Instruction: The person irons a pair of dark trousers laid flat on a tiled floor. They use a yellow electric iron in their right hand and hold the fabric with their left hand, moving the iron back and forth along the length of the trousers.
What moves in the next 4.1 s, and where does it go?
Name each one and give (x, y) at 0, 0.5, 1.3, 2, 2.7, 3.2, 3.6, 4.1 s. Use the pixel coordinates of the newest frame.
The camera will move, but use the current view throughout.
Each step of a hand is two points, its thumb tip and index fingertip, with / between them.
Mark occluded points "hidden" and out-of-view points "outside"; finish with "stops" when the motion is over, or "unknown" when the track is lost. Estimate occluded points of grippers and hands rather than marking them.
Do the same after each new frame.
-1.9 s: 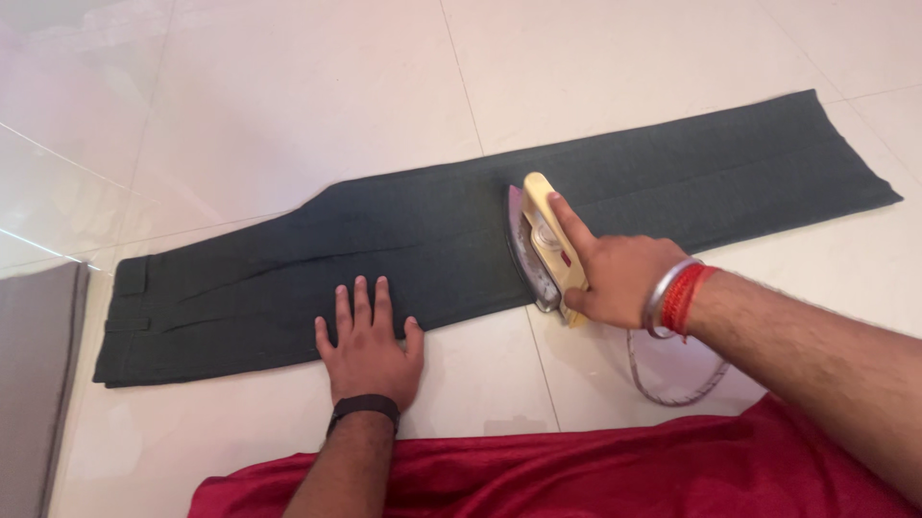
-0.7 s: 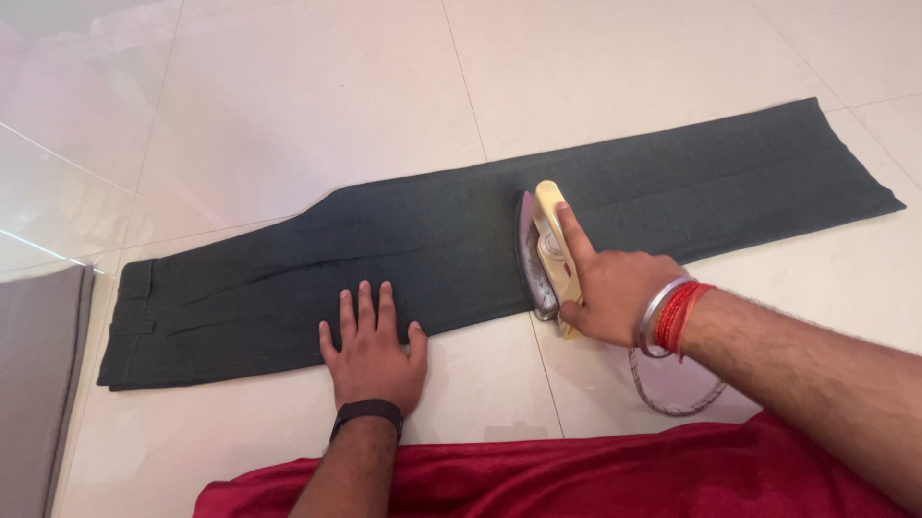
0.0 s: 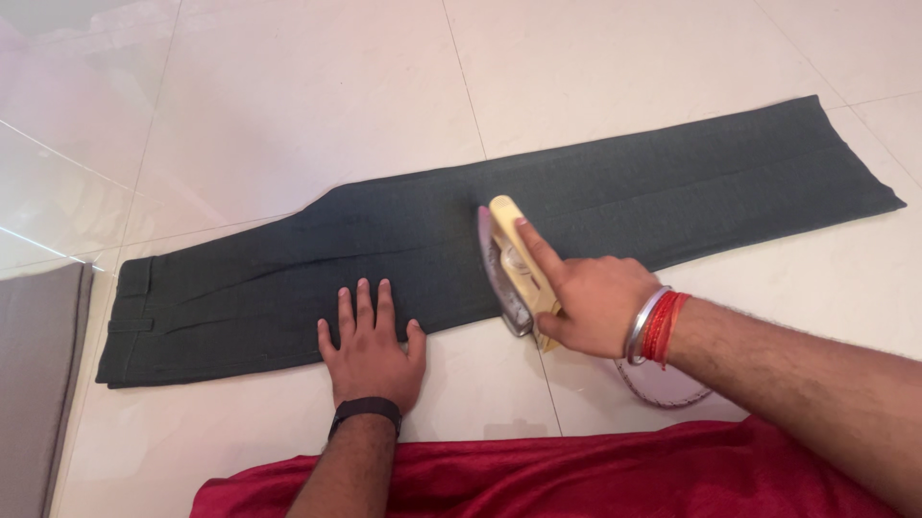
right hand: (541, 323)/(528, 219) (560, 328)/(523, 228) (544, 321)/(525, 214) (546, 309)/(535, 206) (549, 309)/(539, 205) (548, 310)/(537, 205) (535, 330)/(514, 227) (540, 328)/(502, 229)

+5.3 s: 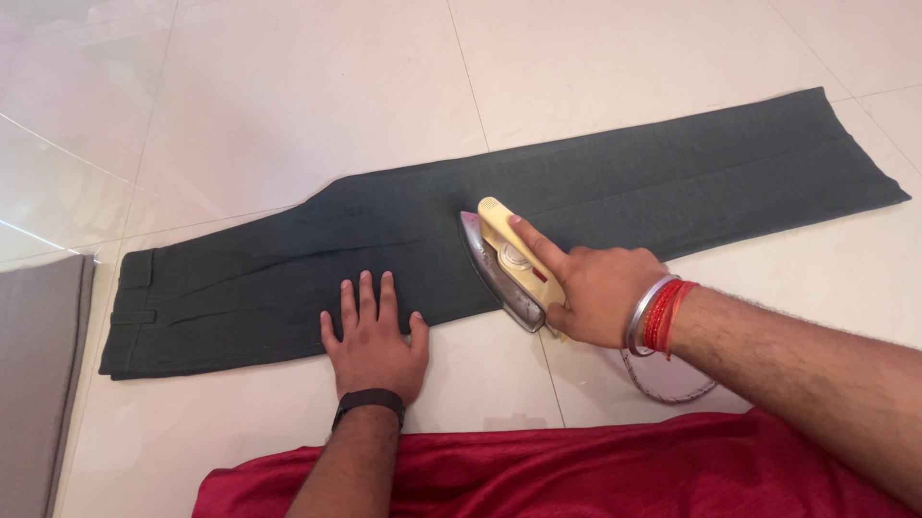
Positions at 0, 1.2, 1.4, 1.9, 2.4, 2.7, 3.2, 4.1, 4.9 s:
yellow electric iron: (513, 266) (508, 264) (499, 273) (500, 277) (501, 271) (498, 271) (488, 283) (688, 171) (768, 151)
right hand: (549, 316)/(517, 219) (550, 307)/(523, 218) (547, 313)/(513, 227) (544, 316)/(511, 228) (545, 309)/(512, 225) (541, 310)/(508, 225) (539, 316)/(501, 236) (699, 208)/(730, 125) (760, 184)/(816, 177)

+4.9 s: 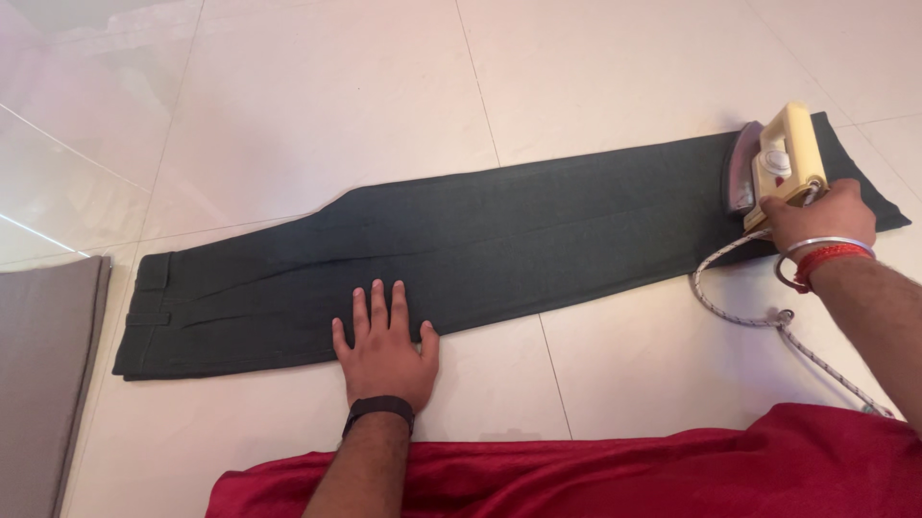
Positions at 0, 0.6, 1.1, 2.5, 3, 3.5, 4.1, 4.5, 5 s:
yellow electric iron: (772, 173) (532, 245) (680, 170) (719, 169) (510, 283) (751, 192) (521, 240) (545, 232) (544, 251)
right hand: (764, 205)/(819, 199) (575, 269)/(594, 236) (697, 208)/(743, 187) (737, 199)/(780, 189) (558, 300)/(576, 269) (778, 234)/(833, 210) (572, 258)/(590, 226) (575, 264)/(599, 233) (566, 288)/(599, 264)

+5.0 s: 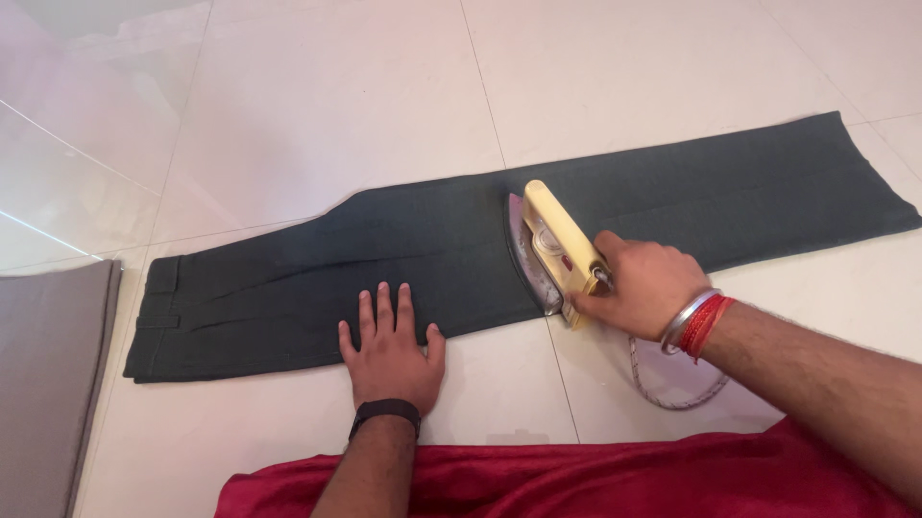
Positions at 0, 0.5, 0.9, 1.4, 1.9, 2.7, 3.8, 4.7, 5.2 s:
yellow electric iron: (550, 252) (546, 240) (552, 253) (534, 269) (523, 282) (568, 275) (557, 233) (644, 181) (516, 248)
right hand: (573, 289)/(606, 265) (554, 295)/(601, 269) (559, 301)/(604, 277) (557, 320)/(591, 284) (555, 338)/(582, 296) (584, 323)/(613, 290) (584, 267)/(572, 196) (655, 214)/(680, 145) (559, 281)/(549, 211)

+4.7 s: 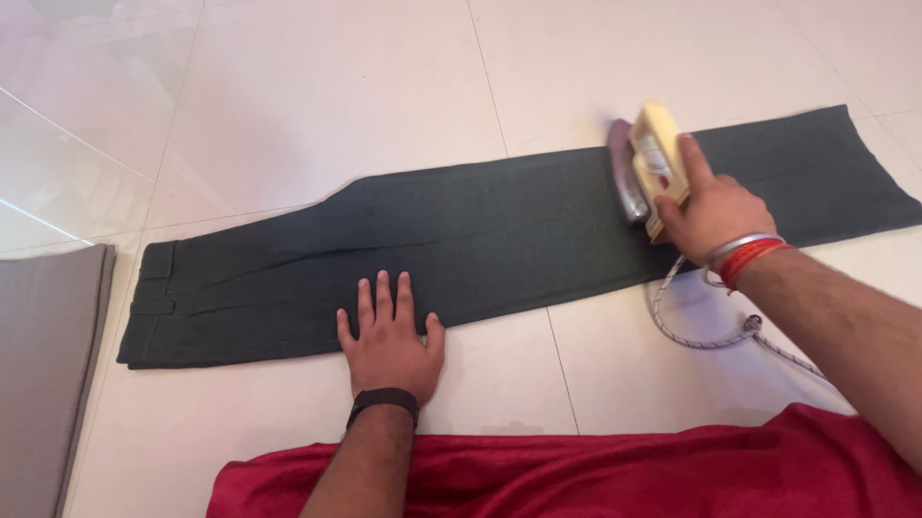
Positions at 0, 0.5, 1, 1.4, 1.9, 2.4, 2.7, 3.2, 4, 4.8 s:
yellow electric iron: (648, 170) (517, 236) (624, 176) (578, 186) (528, 235) (656, 170) (539, 232) (589, 256) (541, 275) (503, 280)
left hand: (430, 318)/(401, 274) (430, 317)/(401, 272) (429, 318)/(400, 274) (430, 317)/(401, 273) (431, 316)/(401, 271) (431, 316)/(402, 272) (431, 318)/(401, 273) (431, 318)/(401, 274) (431, 317)/(401, 271) (509, 319)/(488, 294)
right hand: (658, 204)/(686, 134) (560, 269)/(551, 199) (649, 214)/(663, 143) (610, 229)/(620, 153) (567, 274)/(561, 201) (666, 213)/(694, 142) (582, 273)/(586, 197) (632, 296)/(647, 255) (557, 319)/(587, 286) (582, 291)/(596, 228)

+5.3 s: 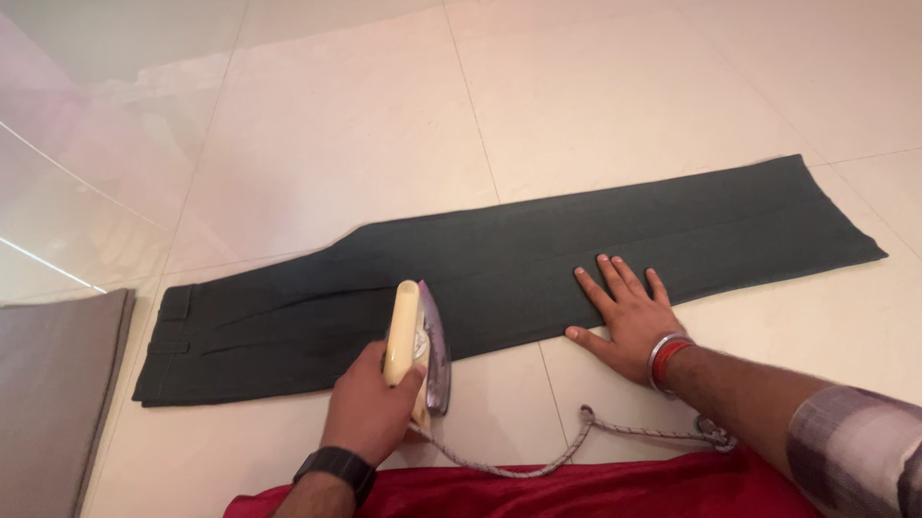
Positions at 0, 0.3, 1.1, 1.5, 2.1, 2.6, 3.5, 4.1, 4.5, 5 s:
yellow electric iron: (416, 345) (411, 329) (375, 322) (361, 320) (300, 315) (275, 321) (203, 338) (206, 335) (212, 339) (276, 338)
left hand: (418, 369)/(397, 352) (414, 342)/(395, 330) (371, 333)/(358, 319) (354, 328)/(345, 314) (298, 324)/(284, 313) (270, 329)/(252, 321) (194, 348)/(174, 342) (202, 345)/(173, 341) (212, 351)/(185, 348) (278, 340)/(241, 339)

